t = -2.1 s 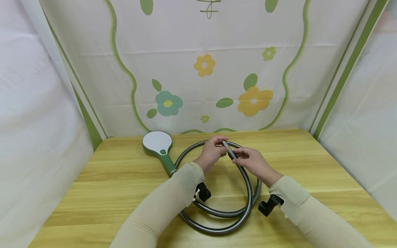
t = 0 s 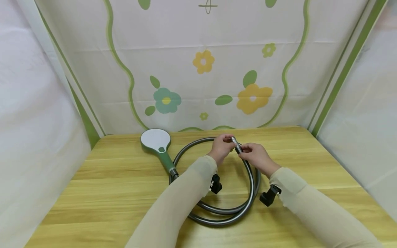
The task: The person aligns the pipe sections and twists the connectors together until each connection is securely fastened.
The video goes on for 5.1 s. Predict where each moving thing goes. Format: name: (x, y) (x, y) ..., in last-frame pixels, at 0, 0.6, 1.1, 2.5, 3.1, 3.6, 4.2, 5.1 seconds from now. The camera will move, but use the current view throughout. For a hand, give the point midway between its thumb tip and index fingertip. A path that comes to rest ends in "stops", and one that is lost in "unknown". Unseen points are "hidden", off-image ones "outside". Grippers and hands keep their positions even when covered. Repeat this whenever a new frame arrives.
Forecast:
left hand: (237, 141) (239, 144) (241, 148) (244, 155) stops
right hand: (240, 153) (242, 155) (245, 158) (248, 165) (249, 166) (250, 167) (249, 167) (251, 159)

